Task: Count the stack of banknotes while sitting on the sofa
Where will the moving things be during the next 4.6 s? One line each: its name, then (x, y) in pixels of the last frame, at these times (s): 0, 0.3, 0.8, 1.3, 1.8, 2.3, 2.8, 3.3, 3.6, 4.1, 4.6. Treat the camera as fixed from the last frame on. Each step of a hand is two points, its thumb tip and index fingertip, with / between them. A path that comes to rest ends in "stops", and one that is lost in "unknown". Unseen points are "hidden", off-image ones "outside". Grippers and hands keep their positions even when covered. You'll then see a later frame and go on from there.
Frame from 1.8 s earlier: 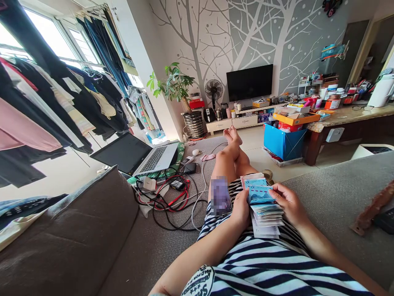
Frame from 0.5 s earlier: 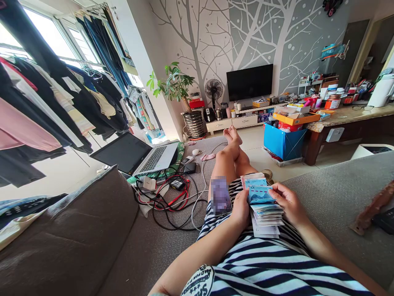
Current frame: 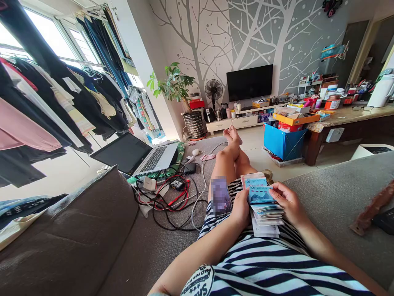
right hand: (268, 189)/(269, 196) (269, 189)/(270, 196) (270, 191)/(272, 202) (271, 189)/(275, 201) (269, 188)/(272, 198) (269, 189)/(272, 199) (268, 190)/(271, 198) (270, 192)/(271, 202) (270, 193)/(272, 203) (266, 190)/(274, 200) (268, 190)/(274, 200)

